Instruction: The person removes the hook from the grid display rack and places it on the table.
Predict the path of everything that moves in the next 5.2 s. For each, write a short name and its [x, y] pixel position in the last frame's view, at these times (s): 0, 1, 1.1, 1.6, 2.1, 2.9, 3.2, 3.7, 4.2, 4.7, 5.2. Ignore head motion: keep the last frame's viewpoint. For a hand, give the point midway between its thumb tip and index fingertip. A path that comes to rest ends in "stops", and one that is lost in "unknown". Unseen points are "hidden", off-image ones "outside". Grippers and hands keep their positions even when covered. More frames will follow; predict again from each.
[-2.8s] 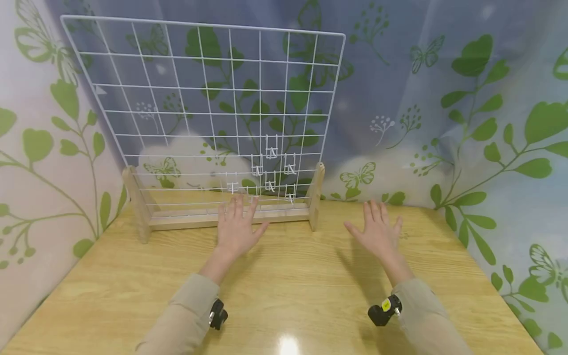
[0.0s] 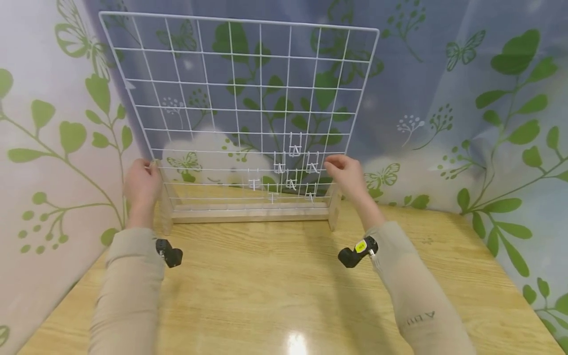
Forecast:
white wire hook: [312, 166] [310, 168] [310, 168] [314, 158] [326, 174] [301, 218] [292, 233] [280, 247] [277, 252] stops
right hand: [323, 162] [309, 163] [309, 164] [315, 158] [328, 175] [306, 219] [296, 233] [285, 242] [283, 247] [290, 238] [303, 221]

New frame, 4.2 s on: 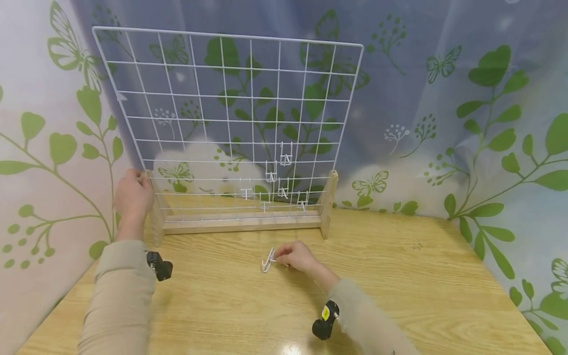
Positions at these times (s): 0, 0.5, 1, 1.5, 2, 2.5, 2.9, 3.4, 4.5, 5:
white wire hook: [303, 202] [303, 202] [303, 202] [303, 202] [303, 202] [300, 202] [300, 203] [300, 203] [310, 219] [311, 226]
right hand: [276, 254] [283, 246] [295, 228] [307, 211] [309, 195] [299, 198] [299, 201] [299, 201] [310, 219] [316, 228]

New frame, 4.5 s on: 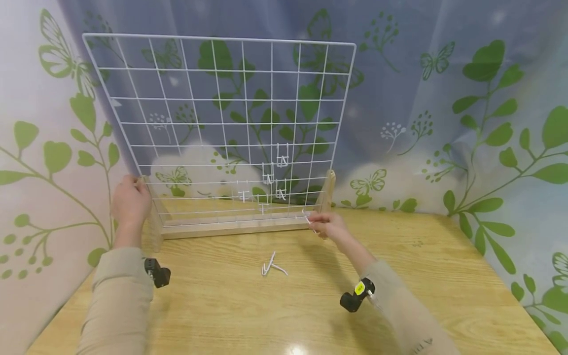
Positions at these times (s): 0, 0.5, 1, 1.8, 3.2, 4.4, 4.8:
white wire hook: [308, 220] [310, 227] [310, 241] [301, 263] [302, 268] stops
right hand: [308, 220] [314, 229] [316, 240] [308, 260] [308, 251] [311, 216] [309, 202]

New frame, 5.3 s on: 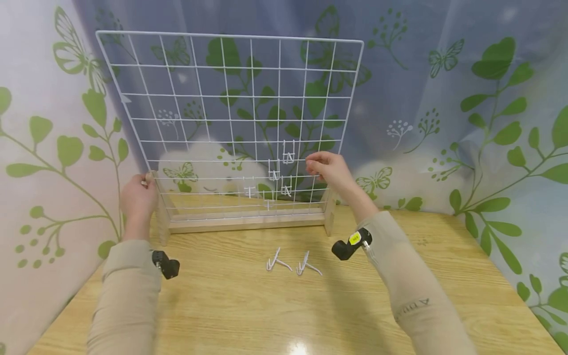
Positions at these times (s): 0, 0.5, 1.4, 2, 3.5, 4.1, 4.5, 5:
white wire hook: [288, 156] [288, 156] [285, 157] [289, 151] [310, 161] [330, 185] [338, 211] [338, 239]
right hand: [306, 162] [295, 153] [285, 154] [289, 150] [312, 164] [332, 188] [340, 212] [339, 238]

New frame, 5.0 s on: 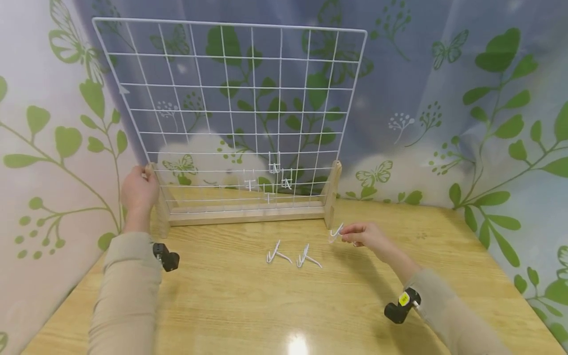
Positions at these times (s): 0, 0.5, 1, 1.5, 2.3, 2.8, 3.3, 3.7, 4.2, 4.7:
white wire hook: [338, 233] [335, 248] [333, 253] stops
right hand: [339, 231] [336, 244] [334, 250] [333, 251] [334, 230] [326, 209] [318, 187] [305, 171] [287, 160] [277, 163]

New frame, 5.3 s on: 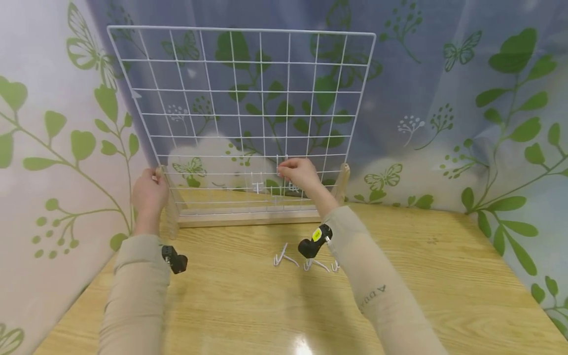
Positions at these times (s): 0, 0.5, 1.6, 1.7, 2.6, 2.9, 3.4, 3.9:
white wire hook: [280, 170] [282, 167] [291, 162] [293, 161] [313, 193] [306, 215] [288, 244] [271, 260]
right hand: [279, 169] [283, 168] [290, 165] [293, 165] [315, 198] [310, 218] [294, 243] [278, 260]

